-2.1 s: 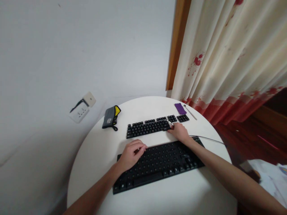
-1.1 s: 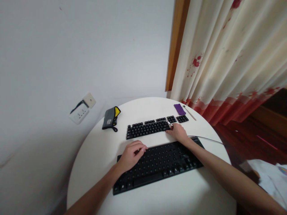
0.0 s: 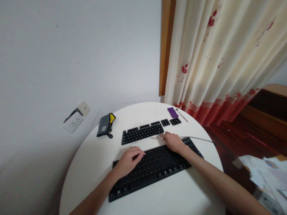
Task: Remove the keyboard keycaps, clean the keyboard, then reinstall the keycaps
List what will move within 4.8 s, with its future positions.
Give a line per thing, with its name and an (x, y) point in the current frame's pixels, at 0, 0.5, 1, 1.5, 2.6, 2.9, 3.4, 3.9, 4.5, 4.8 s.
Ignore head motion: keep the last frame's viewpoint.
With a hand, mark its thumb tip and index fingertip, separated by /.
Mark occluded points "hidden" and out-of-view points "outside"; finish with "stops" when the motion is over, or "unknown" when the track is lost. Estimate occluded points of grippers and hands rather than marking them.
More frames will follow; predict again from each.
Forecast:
wire keycap puller: (161, 137) (162, 137) (163, 136) (170, 133) (189, 154) (183, 157) (186, 151) (159, 150) (161, 153) (165, 150)
black keycap: hidden hidden hidden hidden hidden hidden (174, 158) (148, 155) stops
left hand: (143, 154)/(145, 157) (143, 154)/(146, 157) (144, 154)/(146, 157) (144, 155)/(149, 154) (145, 182)/(152, 154) (146, 169)/(152, 154) (146, 167)/(152, 156) (149, 161)/(150, 153) (149, 159)/(151, 155) (147, 158)/(149, 154)
right hand: (164, 138)/(160, 137) (165, 138)/(162, 137) (166, 137)/(163, 135) (167, 132)/(166, 133) (184, 150)/(184, 157) (178, 155)/(180, 162) (179, 150)/(181, 158) (153, 148)/(153, 156) (154, 150)/(150, 155) (158, 146)/(155, 153)

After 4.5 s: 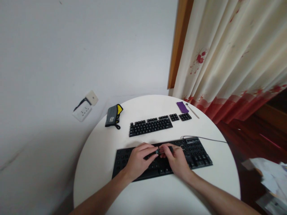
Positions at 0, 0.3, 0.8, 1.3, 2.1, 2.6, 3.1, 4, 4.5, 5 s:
wire keycap puller: (170, 149) (175, 147) (168, 157) (182, 123) (181, 122) (189, 120) (212, 138) (201, 153) (209, 149) (183, 144)
black keycap: (157, 152) (156, 151) (157, 155) (178, 125) stops
black keycap: hidden hidden hidden hidden hidden hidden hidden hidden (197, 158) (172, 149)
left hand: (157, 154)/(159, 149) (156, 153)/(158, 149) (158, 157)/(156, 154) (152, 150)/(155, 154) (151, 148)/(154, 153) (152, 149)/(154, 154) (153, 148)/(155, 154) (153, 149)/(155, 155) (154, 150)/(156, 155) (156, 153)/(158, 148)
right hand: (163, 146)/(159, 149) (168, 142)/(164, 149) (160, 158)/(156, 155) (180, 126)/(180, 125) (180, 125)/(181, 126) (184, 121)/(185, 120) (213, 132)/(204, 137) (196, 150)/(196, 155) (200, 145)/(200, 153) (178, 141)/(178, 147)

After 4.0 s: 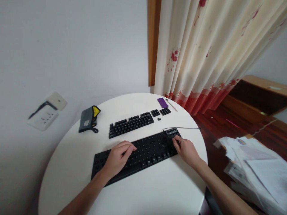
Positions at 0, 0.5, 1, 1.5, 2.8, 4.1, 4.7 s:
wire keycap puller: (178, 142) (184, 137) (160, 136) (147, 140) (142, 149) (171, 116) (169, 114)
black keycap: hidden (175, 146) (150, 143) (136, 146) (135, 149) (167, 118) (165, 116)
left hand: (133, 147)/(135, 152) (133, 147)/(136, 152) (136, 150)/(138, 145) (136, 150)/(137, 145) (136, 151)/(134, 148) (130, 146)/(134, 151) (130, 146)/(133, 152)
right hand: (174, 140)/(174, 144) (177, 135)/(177, 142) (155, 134)/(156, 140) (140, 139)/(138, 145) (138, 151)/(134, 148) (169, 120)/(169, 119) (167, 119)/(166, 117)

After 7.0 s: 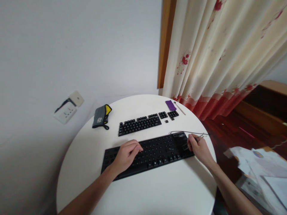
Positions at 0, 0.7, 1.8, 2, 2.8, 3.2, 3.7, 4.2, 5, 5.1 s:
wire keycap puller: (196, 139) (155, 144) (153, 150) (167, 132) (181, 117) (180, 117) (180, 116) (179, 117) (191, 120) (196, 127)
black keycap: (184, 148) (145, 146) (144, 149) (160, 130) (176, 119) stops
left hand: (140, 146)/(142, 152) (144, 150)/(145, 146) (144, 151)/(144, 149) (140, 147)/(141, 145) (136, 144)/(141, 147) (136, 144)/(141, 148) (136, 144)/(142, 148) stops
right hand: (188, 134)/(188, 143) (148, 141)/(146, 147) (146, 152)/(142, 149) (162, 133)/(161, 131) (178, 121)/(179, 121) (177, 120)/(177, 119) (177, 120)/(177, 119) (175, 120)/(177, 120) (194, 114)/(186, 118) (197, 121)/(190, 126)

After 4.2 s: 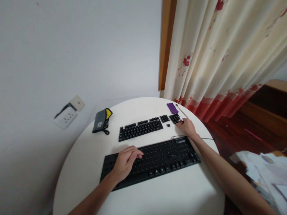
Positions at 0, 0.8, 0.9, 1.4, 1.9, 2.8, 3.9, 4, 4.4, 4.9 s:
wire keycap puller: (181, 121) (195, 125) (200, 132) (201, 148) (199, 148) (154, 145) (156, 149) (157, 149) (158, 149) (156, 152)
black keycap: hidden hidden hidden hidden (191, 155) (143, 150) (147, 154) (147, 155) (145, 153) (147, 153)
left hand: (137, 152)/(143, 156) (139, 152)/(144, 156) (139, 152)/(144, 156) (140, 152)/(145, 156) (140, 152)/(144, 157) (144, 156)/(145, 148) (147, 159)/(148, 156) (147, 158)/(148, 156) (144, 155)/(146, 153) (142, 152)/(142, 148)
right hand: (177, 124)/(180, 123) (198, 119)/(189, 122) (201, 126)/(193, 131) (197, 142)/(196, 151) (192, 146)/(194, 153) (150, 144)/(149, 150) (150, 146)/(147, 150) (150, 147)/(147, 151) (154, 147)/(150, 153) (151, 153)/(149, 151)

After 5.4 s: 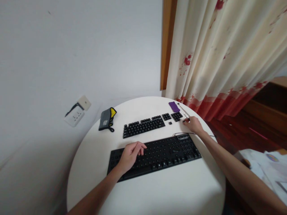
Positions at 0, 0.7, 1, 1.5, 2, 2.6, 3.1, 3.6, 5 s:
wire keycap puller: (187, 118) (185, 117) (185, 116) (198, 130) (200, 151) (206, 147) (187, 117) stops
black keycap: hidden hidden hidden hidden (194, 151) (200, 142) (185, 118) stops
right hand: (184, 123)/(185, 122) (183, 121)/(183, 119) (183, 121)/(182, 119) (191, 129)/(192, 132) (195, 150)/(200, 157) (199, 142)/(199, 144) (187, 119)/(187, 120) (185, 120)/(185, 120) (184, 121)/(186, 122)

